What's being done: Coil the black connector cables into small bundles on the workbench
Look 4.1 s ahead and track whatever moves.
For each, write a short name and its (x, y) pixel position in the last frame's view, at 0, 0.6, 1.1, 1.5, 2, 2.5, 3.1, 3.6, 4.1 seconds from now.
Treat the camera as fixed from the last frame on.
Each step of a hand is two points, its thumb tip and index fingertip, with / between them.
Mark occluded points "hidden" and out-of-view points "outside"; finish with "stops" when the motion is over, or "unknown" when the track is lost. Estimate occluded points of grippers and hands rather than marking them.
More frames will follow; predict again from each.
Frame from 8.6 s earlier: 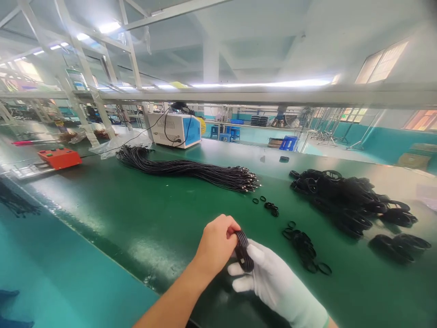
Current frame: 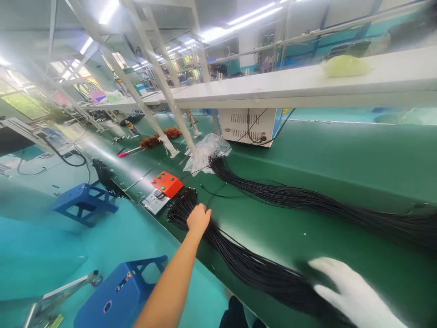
bunch of long black connector cables: (266, 273) (263, 275) (271, 261) (255, 250) (226, 235) (229, 234) (245, 233) (265, 239) (292, 246)
left hand: (209, 212)/(206, 210) (197, 224)/(194, 225) (217, 230)/(216, 232) (204, 218)/(201, 214) (197, 222)/(199, 214) (203, 224)/(202, 211) (222, 222)/(222, 207) (219, 218)/(223, 217) (247, 213)/(240, 215)
right hand: (318, 292)/(304, 266) (308, 286)/(305, 276) (303, 260)/(301, 253) (283, 242)/(279, 232) (244, 235)/(241, 225) (239, 226)/(236, 221) (333, 268)/(335, 262) (422, 316)/(425, 308) outside

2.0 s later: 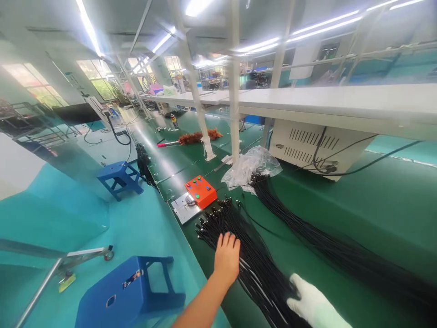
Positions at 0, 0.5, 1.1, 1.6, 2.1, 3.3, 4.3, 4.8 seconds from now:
bunch of long black connector cables: (270, 287) (275, 289) (301, 300) outside outside outside outside outside
left hand: (233, 251)/(236, 241) (239, 256)/(240, 237) (265, 265)/(266, 242) (265, 260)/(266, 256) (322, 281)/(305, 274) outside outside outside
right hand: (298, 301)/(289, 278) (290, 282)/(282, 269) outside unknown

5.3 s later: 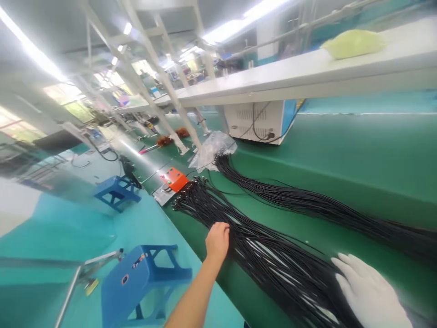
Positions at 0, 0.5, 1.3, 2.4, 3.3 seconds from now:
bunch of long black connector cables: (277, 269) (252, 241) (265, 249) (276, 254) (294, 250)
left hand: (227, 229)/(230, 227) (220, 241)/(217, 221) (239, 255)/(245, 234) (327, 320)/(339, 313) (332, 321)/(346, 307)
right hand: (338, 274)/(333, 262) (245, 255)/(240, 239) (252, 291)/(250, 265) outside unknown

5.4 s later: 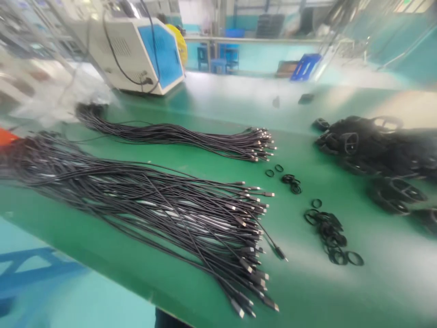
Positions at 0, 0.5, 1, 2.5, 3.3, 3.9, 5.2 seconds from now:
black rubber band: hidden hidden hidden (331, 240) (350, 242) (347, 225) hidden
black rubber band: hidden hidden hidden hidden hidden (301, 183) (341, 227)

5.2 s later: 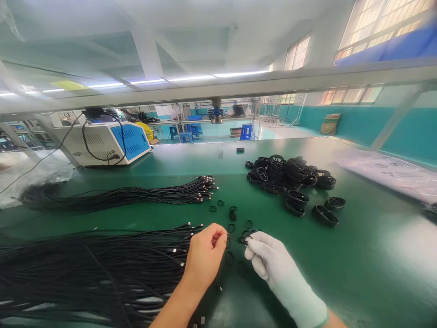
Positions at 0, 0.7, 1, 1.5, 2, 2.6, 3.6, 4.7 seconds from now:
black rubber band: (243, 240) (234, 240) (238, 244) hidden hidden hidden hidden hidden
black rubber band: hidden hidden hidden hidden (231, 228) (230, 219) (247, 238) (247, 201)
left hand: (223, 235)/(225, 241) (225, 239)/(228, 249) (220, 233)/(221, 242) (231, 212)/(235, 213) (228, 230)/(234, 232) (227, 216)/(233, 217) (247, 234)/(246, 236) (212, 216)/(214, 215)
right hand: (249, 238)/(251, 247) (241, 246)/(247, 261) (245, 245)/(249, 258) (255, 238)/(250, 235) (259, 232)/(253, 223) (260, 231)/(252, 224) (252, 237)/(250, 241) (249, 203)/(251, 209)

